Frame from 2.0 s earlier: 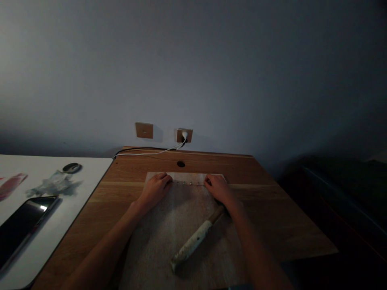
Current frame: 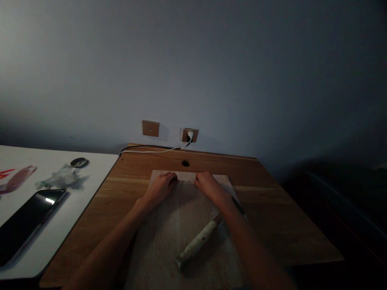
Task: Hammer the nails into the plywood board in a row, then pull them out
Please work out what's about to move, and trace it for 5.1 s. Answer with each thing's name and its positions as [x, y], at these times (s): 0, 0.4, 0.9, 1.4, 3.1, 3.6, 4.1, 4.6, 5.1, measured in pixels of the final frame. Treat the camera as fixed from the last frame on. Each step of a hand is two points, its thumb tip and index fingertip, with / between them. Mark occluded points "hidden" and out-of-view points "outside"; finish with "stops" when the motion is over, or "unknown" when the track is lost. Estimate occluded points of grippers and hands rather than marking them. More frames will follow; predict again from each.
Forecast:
bunch of small metal nails: [186, 182] [186, 182] [182, 181] [181, 181] [173, 180] [177, 180] [180, 186] hidden hidden
left hand: [175, 181]/[177, 182] [176, 174]/[175, 173] [179, 182]/[179, 179] [181, 186]/[183, 185] [177, 171]/[175, 176] [179, 171]/[179, 176] [184, 178]/[183, 183] [180, 203]/[173, 204] [186, 187]/[182, 196]
right hand: [192, 183]/[195, 183] [193, 179]/[191, 181] [188, 182]/[187, 183] [187, 183]/[188, 183] [184, 186]/[185, 183] [182, 178]/[179, 177] [185, 175]/[181, 173] [210, 211]/[205, 211] [226, 234]/[219, 230]

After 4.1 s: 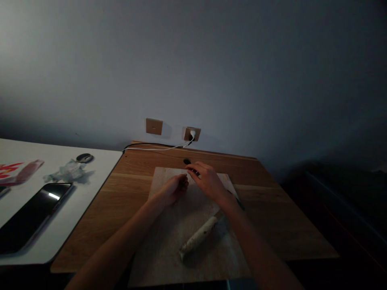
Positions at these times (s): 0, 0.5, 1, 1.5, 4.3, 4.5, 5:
bunch of small metal nails: [183, 181] hidden hidden hidden [154, 194] stops
left hand: [187, 175]/[186, 180] [182, 199]/[175, 200] [189, 183]/[185, 191] [203, 194]/[205, 199] [39, 213]/[20, 200] [54, 207]/[36, 190] [46, 208]/[33, 188]
right hand: [188, 172]/[184, 169] [212, 206]/[207, 206] [227, 228]/[220, 224] [226, 235]/[217, 227] [208, 225]/[207, 224] [209, 224]/[208, 220] [208, 223]/[209, 218]

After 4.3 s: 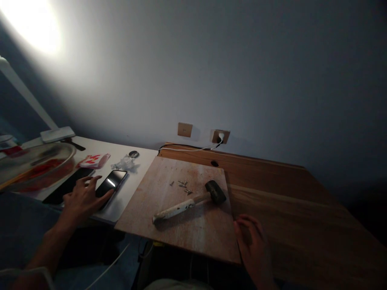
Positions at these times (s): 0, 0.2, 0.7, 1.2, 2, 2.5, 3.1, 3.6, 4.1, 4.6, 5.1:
plywood board: [183, 200] [183, 200] [183, 200] [183, 200] [187, 201] [211, 207] [214, 211] stops
left hand: [113, 187]/[103, 177] [119, 185]/[110, 172] [116, 184]/[109, 170] [154, 263]/[161, 244] [150, 207]/[149, 202] [175, 227]/[180, 220] [176, 235]/[186, 224] [176, 235]/[182, 226] [179, 234]/[184, 227] [177, 239]/[183, 232] [178, 241]/[183, 235]
right hand: [237, 225]/[236, 224] [237, 224]/[237, 221] [237, 223]/[238, 219] [235, 224]/[235, 219] [230, 232]/[227, 228] [266, 238]/[262, 236] [264, 243]/[257, 240] [259, 244]/[254, 240] [261, 247]/[256, 243] [268, 254]/[261, 247] [270, 256]/[261, 248]

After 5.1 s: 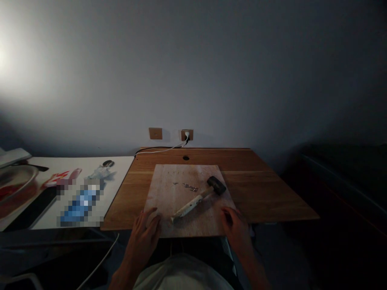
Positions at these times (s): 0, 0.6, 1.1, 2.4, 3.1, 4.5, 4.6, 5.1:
mallet with black head and pale handle: [200, 198] [200, 198] [200, 198] [226, 213] hidden [220, 194] stops
left hand: [156, 224]/[161, 218] [156, 223]/[160, 218] [163, 210]/[167, 204] [202, 171]/[206, 171] [205, 174]/[210, 175] [205, 175]/[210, 170] stops
right hand: [223, 212]/[219, 211] [223, 214]/[219, 211] [208, 207]/[209, 197] [227, 210]/[219, 216] unknown

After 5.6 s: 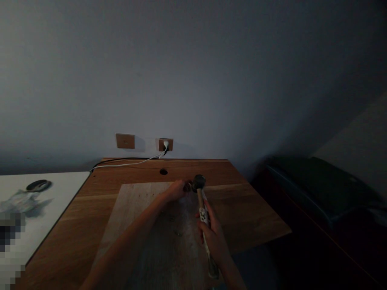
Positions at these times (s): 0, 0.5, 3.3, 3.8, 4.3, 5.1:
left hand: [187, 194]/[193, 187] [186, 194]/[192, 187] [187, 195]/[193, 188] [186, 194]/[192, 187] [186, 194]/[193, 187] [166, 200]/[170, 197]

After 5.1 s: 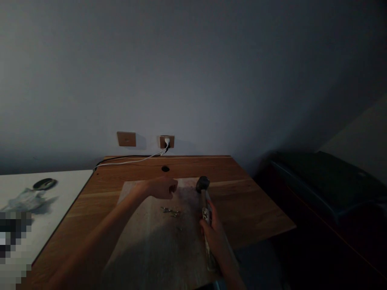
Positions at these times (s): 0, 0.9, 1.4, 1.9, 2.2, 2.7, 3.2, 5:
mallet with black head and pale handle: hidden [206, 214] [205, 213] [206, 213] [206, 213] [195, 213] stops
left hand: [168, 196]/[172, 193] [180, 193]/[184, 190] [182, 186]/[185, 183] [183, 189]/[186, 186] [181, 190]/[185, 186] [180, 191]/[185, 184] [182, 190]/[187, 181] unknown

